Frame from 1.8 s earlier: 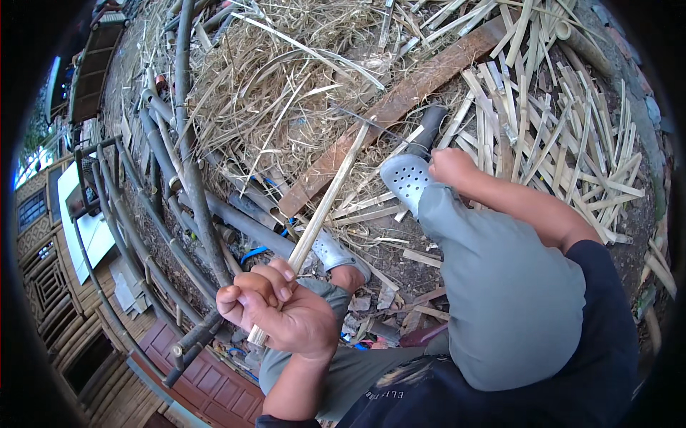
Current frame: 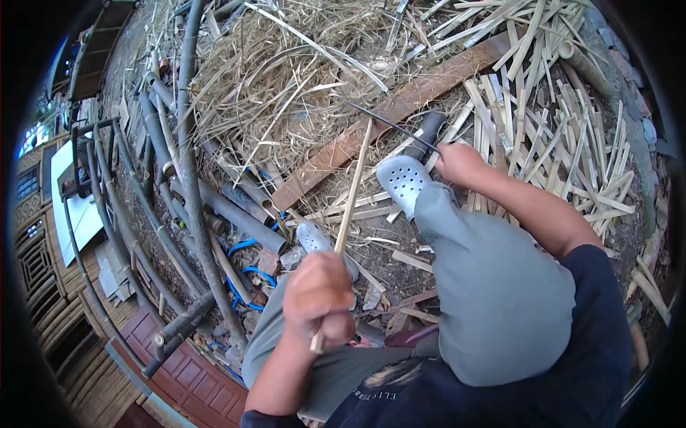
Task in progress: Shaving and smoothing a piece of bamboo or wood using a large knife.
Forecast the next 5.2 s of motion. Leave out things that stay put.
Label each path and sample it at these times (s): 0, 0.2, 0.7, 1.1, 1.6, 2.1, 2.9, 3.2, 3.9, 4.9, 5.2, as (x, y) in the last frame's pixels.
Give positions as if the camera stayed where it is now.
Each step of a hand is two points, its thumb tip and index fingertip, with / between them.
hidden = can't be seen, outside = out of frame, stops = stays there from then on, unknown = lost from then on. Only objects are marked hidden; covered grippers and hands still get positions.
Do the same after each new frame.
large dark-bladed knife: (401, 129) (417, 153) (572, 206) (605, 210) (595, 75) (553, 79) (479, 95) (484, 99) stops
pale shaved bamboo strip: (347, 219) (344, 215) (588, 217) (548, 170) (567, 27) hidden hidden hidden hidden hidden hidden
bamboo strip with brown mottling: hidden hidden hidden hidden hidden outside outside outside outside (308, 188) (293, 217)
left hand: (361, 299)/(348, 289) (328, 253)/(321, 234) (500, 331)/(547, 304) (480, 315)/(541, 282) (442, 287)/(427, 228) (448, 309)/(457, 281) (367, 325)/(362, 274) (353, 321)/(344, 254) (344, 311)/(328, 253) (258, 289)/(244, 279) (225, 297)/(223, 290)
right hand: (441, 159)/(446, 156) (436, 184)/(443, 181) (568, 173)/(522, 179) (564, 167)/(550, 149) (595, 44)/(591, 46) (537, 198)/(546, 189) (497, 114)/(503, 103) (420, 42)/(425, 41) (400, 34)/(405, 38) (462, 132)/(461, 124) (500, 152)/(512, 124)

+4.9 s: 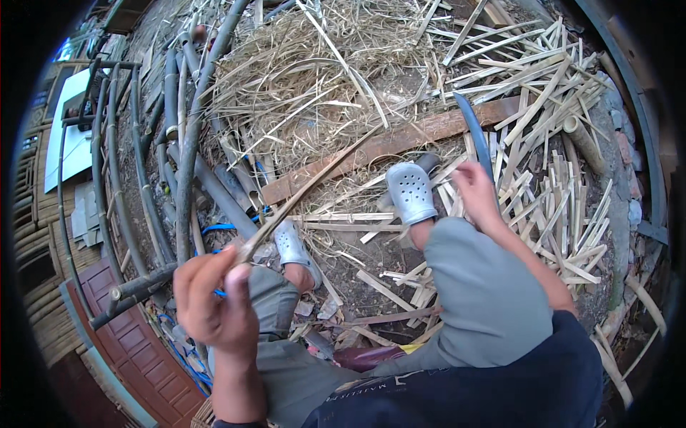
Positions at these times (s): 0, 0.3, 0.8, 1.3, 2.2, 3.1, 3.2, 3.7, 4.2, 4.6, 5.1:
large dark-bladed knife: (480, 148) (482, 152) (479, 151) (462, 121) (320, 196) (358, 183) (350, 183) (363, 185) (368, 167) (379, 158) (336, 202)
bamboo strip with brown mottling: (303, 189) (282, 211) (272, 194) (266, 196) (295, 224) (310, 231) (309, 232) (309, 231) (315, 229) (291, 227) (318, 227)
left hand: (239, 263)/(229, 251) (207, 262)/(205, 256) (155, 223)/(184, 207) (142, 229)/(185, 227) (211, 315)/(235, 287) (260, 356)/(264, 306) (264, 354)/(266, 306) (259, 340)/(265, 305) (288, 353)/(283, 313) (257, 319)/(240, 281) (321, 307)/(301, 303)
right hand: (449, 176)/(450, 169) (480, 202)/(498, 179) (477, 203)/(493, 184) (474, 180)/(479, 186) (385, 231)/(392, 215) (404, 214)/(408, 200) (405, 208)/(409, 195) (408, 206)/(410, 194) (405, 185)/(413, 176) (415, 196)/(424, 188) (400, 225)/(402, 210)

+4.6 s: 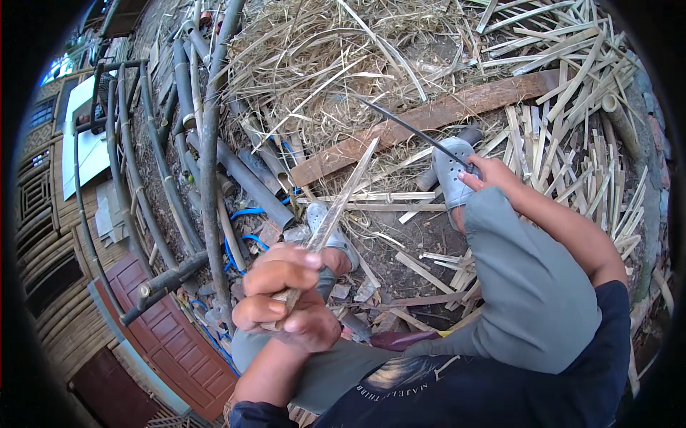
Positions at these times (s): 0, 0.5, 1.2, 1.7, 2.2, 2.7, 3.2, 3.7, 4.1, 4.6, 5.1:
large dark-bladed knife: (420, 135) (379, 192) (378, 186) (389, 192) (373, 188) (396, 170) (401, 156) (399, 166) (404, 148) (407, 155) (391, 159)
bamboo strip with brown mottling: (331, 219) (366, 217) (370, 225) (374, 223) (362, 221) (368, 216) (369, 216) (350, 222) (342, 211) (324, 212) (335, 218)
left hand: (302, 342)/(278, 298) (372, 317)/(350, 315) (385, 330)/(370, 322) (384, 337)/(369, 332) (374, 324)/(353, 321) (377, 323)/(357, 316) (374, 321)/(351, 313) (368, 320)/(352, 309) (332, 320)/(306, 295) (282, 310)/(264, 290) (295, 360)/(291, 314)
right hand: (459, 175)/(467, 166) (449, 211)/(450, 193) (453, 207)/(452, 192) (455, 208)/(452, 193) (450, 199)/(450, 184) (450, 188)/(448, 174) (454, 178)/(454, 165) (452, 185)/(454, 171) (452, 174)/(456, 162) (452, 178)/(457, 167) (445, 187)/(448, 175)

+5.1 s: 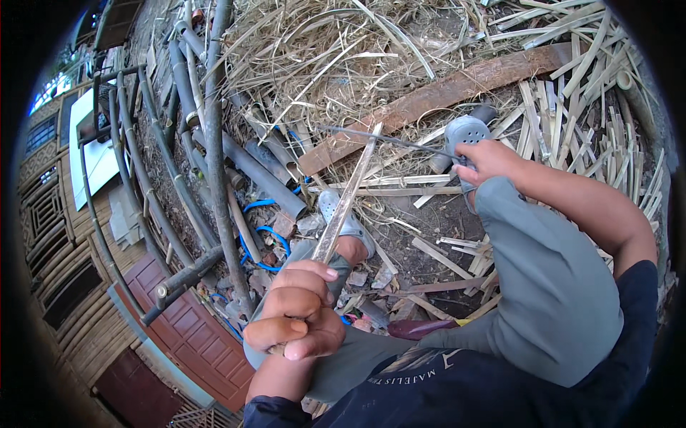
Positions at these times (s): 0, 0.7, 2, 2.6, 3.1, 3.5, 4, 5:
large dark-bladed knife: (402, 142) (375, 148) (418, 142) (403, 140) (359, 189) (396, 153) (409, 136) (401, 138)
bamboo strip with brown mottling: (338, 217) (328, 217) (326, 213) (335, 209) (336, 218) (356, 218) (363, 220) (378, 228)
left hand: (299, 370)/(294, 322) (264, 353)/(270, 309) (250, 345)/(255, 304) (259, 345)/(267, 311) (294, 351)/(296, 317) (350, 352)/(343, 334) (375, 342)/(368, 335) (415, 344)/(411, 337)
right hand: (460, 170)/(464, 156) (438, 169)/(444, 159) (467, 168)/(474, 157) (457, 163)/(463, 153) (448, 193)/(449, 176) (455, 172)/(456, 161) (462, 158)/(468, 146) (461, 158)/(465, 147)

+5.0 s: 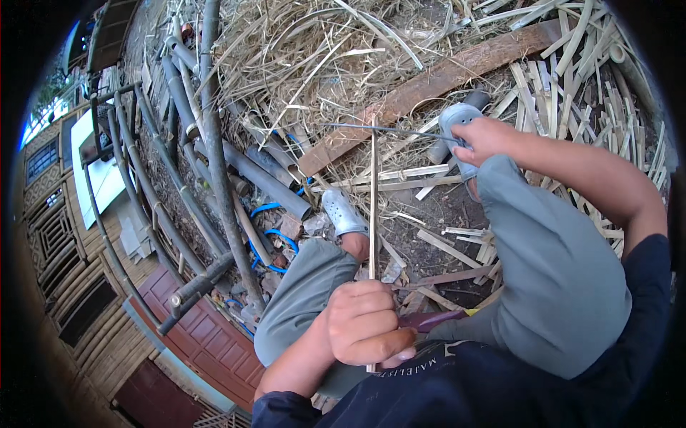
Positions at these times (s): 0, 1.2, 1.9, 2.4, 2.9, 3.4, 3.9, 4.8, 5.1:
large dark-bladed knife: (399, 132) (365, 185) (385, 152) (405, 119) (401, 133) (399, 131) (415, 119) (392, 153) (398, 140)
bamboo strip with brown mottling: (374, 221) (354, 215) (355, 214) (370, 216) (359, 219) (368, 219) (371, 221) (378, 222) (377, 219)
left hand: (417, 336)/(412, 328) (342, 343)/(343, 320) (336, 335)/(340, 315) (370, 329)/(363, 317) (364, 333)/(360, 320) (391, 333)/(390, 325) (399, 330)/(397, 323) (418, 331)/(416, 329) (412, 328)/(409, 325)
right hand: (460, 146)/(464, 136) (452, 180)/(450, 164) (453, 169)/(455, 157) (452, 147)/(455, 137) (464, 143)/(466, 131) (453, 149)/(456, 139) (462, 141)/(464, 131) (465, 163)/(464, 151) (463, 158)/(463, 147)

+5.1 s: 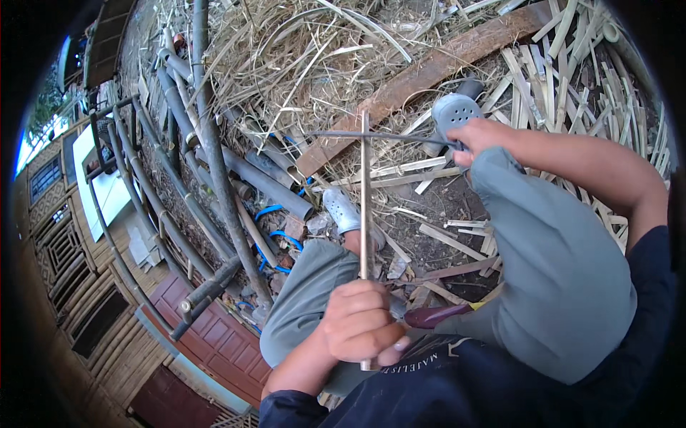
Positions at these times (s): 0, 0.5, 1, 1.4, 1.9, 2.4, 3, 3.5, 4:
large dark-bladed knife: (390, 136) (408, 119) (417, 124) (394, 129) (359, 201) (365, 181) (401, 130) (378, 164) (395, 128)
bamboo strip with brown mottling: (366, 219) (351, 216) (330, 218) (339, 222) (345, 222) (329, 223) (343, 216) (329, 219) (343, 215)
left hand: (405, 327)/(401, 324) (360, 321)/(348, 318) (301, 329)/(305, 311) (340, 377)/(329, 323) (327, 378)/(338, 328) (320, 378)/(323, 323) (334, 378)/(333, 324) (320, 379)/(320, 324) (332, 379)/(331, 326)
right hand: (457, 150)/(457, 139) (455, 146)/(458, 137) (465, 147)/(469, 137) (447, 153)/(455, 144) (442, 180)/(446, 167) (445, 175)/(450, 163) (454, 147)/(457, 138) (446, 160)/(448, 151) (448, 146)/(451, 140)

